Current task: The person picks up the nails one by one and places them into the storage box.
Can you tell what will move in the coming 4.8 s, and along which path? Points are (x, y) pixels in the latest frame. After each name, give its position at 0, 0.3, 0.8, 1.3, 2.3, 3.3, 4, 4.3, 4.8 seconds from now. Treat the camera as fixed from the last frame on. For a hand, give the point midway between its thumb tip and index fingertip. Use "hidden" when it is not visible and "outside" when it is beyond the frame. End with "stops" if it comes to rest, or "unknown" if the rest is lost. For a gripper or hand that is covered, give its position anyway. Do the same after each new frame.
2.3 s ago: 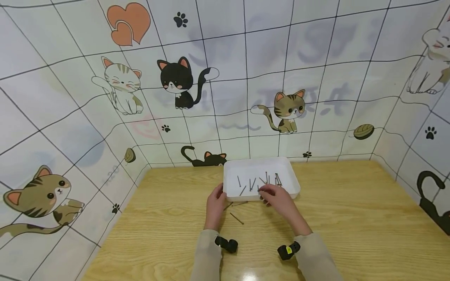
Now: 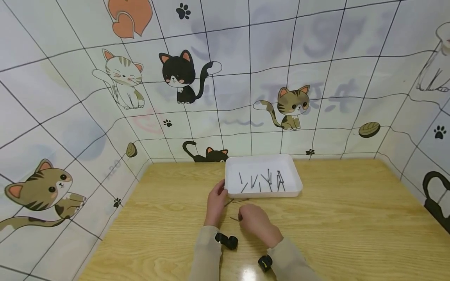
dark metal nail: (238, 219) (239, 220) (242, 218) (242, 215) (243, 207) (243, 180) (240, 170) (239, 172) (241, 176)
right hand: (246, 222) (249, 224) (249, 222) (245, 217) (246, 206) (245, 176) (242, 168) (241, 170) (243, 173)

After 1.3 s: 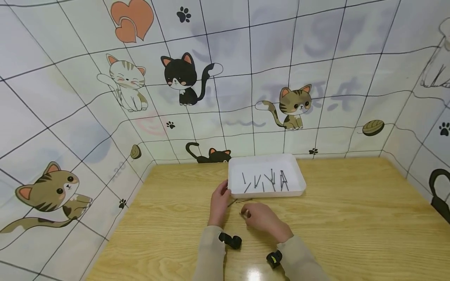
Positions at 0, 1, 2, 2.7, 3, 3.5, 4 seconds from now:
dark metal nail: (245, 215) (246, 207) (246, 180) (243, 170) (242, 172) (243, 176) (244, 180)
right hand: (248, 217) (249, 206) (247, 176) (244, 168) (243, 170) (246, 173) (246, 178)

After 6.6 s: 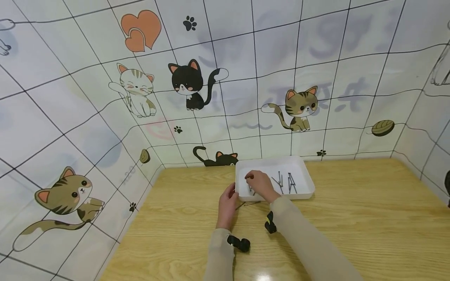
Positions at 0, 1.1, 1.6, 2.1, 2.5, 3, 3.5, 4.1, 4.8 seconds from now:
right hand: (249, 178) (251, 186) (251, 194) (250, 201) (251, 204) (245, 210) (241, 219) (243, 227) (239, 230)

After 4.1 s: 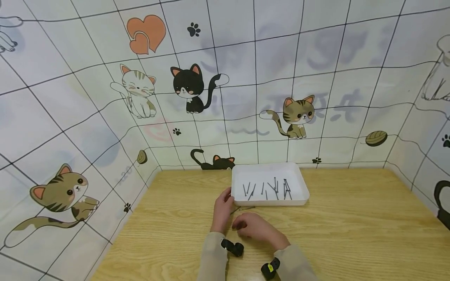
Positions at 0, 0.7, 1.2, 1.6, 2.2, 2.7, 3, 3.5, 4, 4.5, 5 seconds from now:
dark metal nail: (247, 208) (247, 208) (247, 208) (247, 208) (246, 207) (250, 220) (252, 223) (254, 225) (253, 222) (250, 216) (253, 209)
right hand: (239, 231) (234, 233) (238, 237) (242, 220) (247, 217) (254, 221) (255, 225) (255, 228) (258, 223) (254, 217) (255, 210)

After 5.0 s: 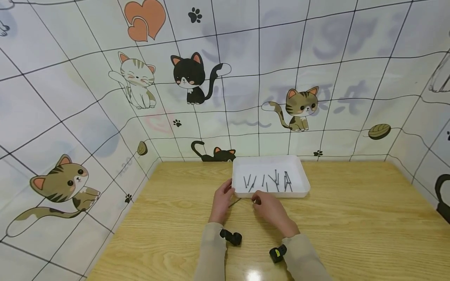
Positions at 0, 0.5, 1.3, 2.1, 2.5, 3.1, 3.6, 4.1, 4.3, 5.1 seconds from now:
dark metal nail: (255, 202) (260, 190) (260, 171) (260, 176) (259, 181) stops
right hand: (256, 203) (261, 188) (263, 168) (262, 172) (262, 175) (261, 178) stops

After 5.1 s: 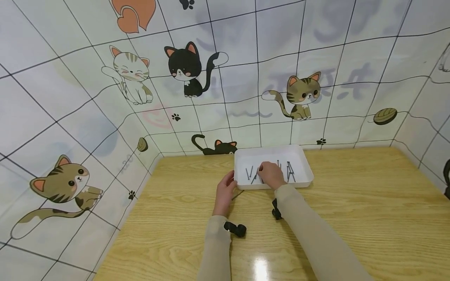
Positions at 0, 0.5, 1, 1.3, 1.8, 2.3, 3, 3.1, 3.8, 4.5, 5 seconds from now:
dark metal nail: (238, 194) (238, 194) (238, 194) (238, 194) (238, 194) (236, 197) (244, 210) (245, 211) (247, 205) (253, 192) (261, 183)
right hand: (262, 173) (262, 162) (259, 164) (252, 176) (245, 194) (241, 200) (248, 208) (248, 209) (255, 209) (254, 191) (261, 180)

